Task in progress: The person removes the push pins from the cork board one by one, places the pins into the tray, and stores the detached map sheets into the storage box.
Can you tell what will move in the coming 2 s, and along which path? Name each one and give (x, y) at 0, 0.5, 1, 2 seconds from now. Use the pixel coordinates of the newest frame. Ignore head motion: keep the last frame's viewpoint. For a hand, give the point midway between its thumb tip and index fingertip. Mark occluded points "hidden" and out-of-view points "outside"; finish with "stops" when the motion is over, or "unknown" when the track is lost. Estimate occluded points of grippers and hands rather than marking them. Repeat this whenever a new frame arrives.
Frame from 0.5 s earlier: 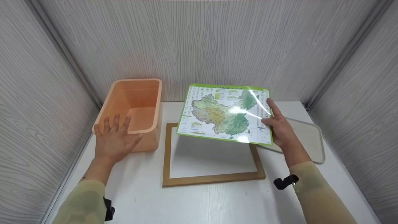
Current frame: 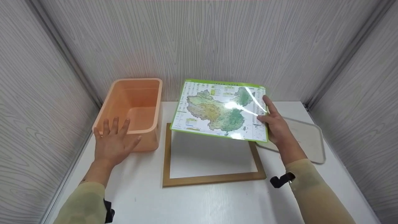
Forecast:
left hand: (133, 125) (143, 127) unknown

